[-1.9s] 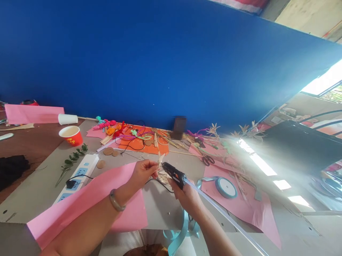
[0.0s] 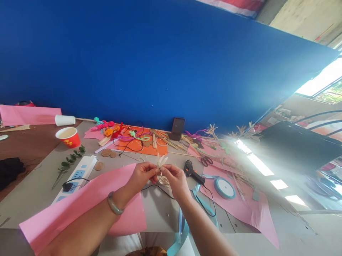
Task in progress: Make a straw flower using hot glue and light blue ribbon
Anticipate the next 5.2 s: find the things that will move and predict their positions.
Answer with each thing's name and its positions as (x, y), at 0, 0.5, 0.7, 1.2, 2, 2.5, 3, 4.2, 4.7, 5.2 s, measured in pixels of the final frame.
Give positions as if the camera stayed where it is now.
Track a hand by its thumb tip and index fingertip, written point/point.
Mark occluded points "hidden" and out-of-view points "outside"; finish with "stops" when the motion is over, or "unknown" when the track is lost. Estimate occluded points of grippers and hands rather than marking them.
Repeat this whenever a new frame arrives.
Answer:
left hand: (160, 169)/(158, 172) (160, 169)/(158, 171) (160, 169)/(158, 171) (159, 169)/(158, 171) (156, 169)/(157, 170) (155, 168)/(156, 171) (153, 167)/(155, 170) stops
right hand: (161, 168)/(160, 169) (161, 167)/(160, 170) (161, 167)/(160, 171) (162, 168)/(160, 172) (160, 166)/(159, 170) (159, 166)/(157, 170) (157, 166)/(155, 169) (157, 165)/(154, 168) (156, 166)/(153, 170) (155, 166)/(152, 170)

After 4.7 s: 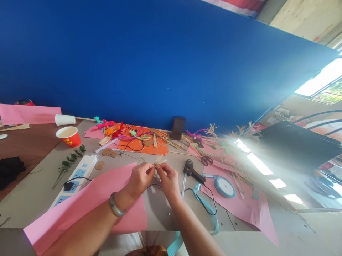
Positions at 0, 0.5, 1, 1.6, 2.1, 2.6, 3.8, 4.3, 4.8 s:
left hand: (153, 167)/(154, 171) (152, 167)/(153, 171) (152, 167)/(153, 171) (152, 168)/(153, 172) (152, 169)/(153, 173) (152, 168)/(153, 173) (158, 166)/(158, 166) (160, 169)/(158, 172) (161, 173)/(157, 176)
right hand: (157, 165)/(154, 169) (156, 165)/(153, 169) (156, 165)/(153, 169) (157, 168)/(153, 169) (158, 170)/(154, 170) (159, 170)/(154, 170) (157, 168)/(157, 171) (158, 174)/(157, 177) (159, 176)/(158, 180)

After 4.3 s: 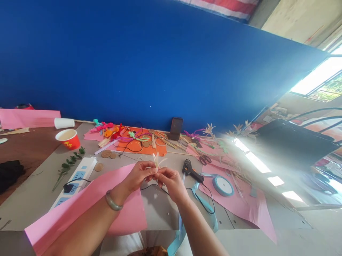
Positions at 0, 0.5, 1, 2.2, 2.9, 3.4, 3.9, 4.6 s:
right hand: (156, 173)/(156, 177) (156, 176)/(157, 179) (162, 172)/(163, 173) (163, 171)/(161, 172) (172, 174)/(174, 177) (167, 167)/(169, 171) (166, 168)/(167, 171) (168, 165)/(169, 170)

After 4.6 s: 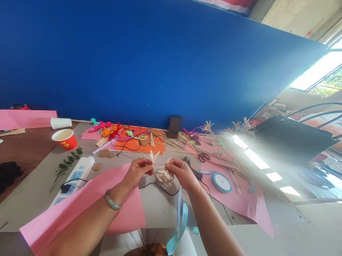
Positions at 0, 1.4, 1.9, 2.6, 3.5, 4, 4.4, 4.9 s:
small straw petal: (168, 161) (160, 163) (162, 160) (162, 161) (161, 162) hidden hidden hidden
right hand: (166, 164)/(167, 168) (159, 164)/(159, 167) (160, 163)/(160, 166) (159, 163)/(159, 167) (159, 163)/(159, 166) (179, 162)/(177, 163) (194, 174)/(193, 169) (195, 172)/(196, 166)

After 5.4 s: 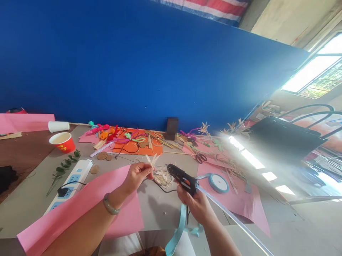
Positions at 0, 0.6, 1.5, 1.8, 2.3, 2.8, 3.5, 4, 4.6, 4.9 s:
black hot glue gun: (183, 170) (171, 178) (170, 179) (170, 179) (171, 179) (171, 179) (170, 180) (170, 181) (188, 169) (189, 171)

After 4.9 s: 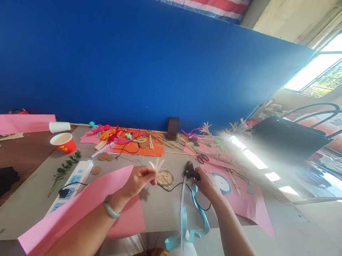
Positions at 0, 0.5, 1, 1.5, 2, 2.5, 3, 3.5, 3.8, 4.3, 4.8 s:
right hand: (197, 178)/(195, 171) (165, 178)/(165, 176) (163, 174)/(162, 179) (162, 174)/(162, 181) (162, 172)/(162, 179) (162, 173)/(161, 179) (162, 174)/(161, 180) (162, 176)/(160, 182) (162, 175)/(160, 182) (163, 179)/(159, 179) (161, 180)/(161, 179)

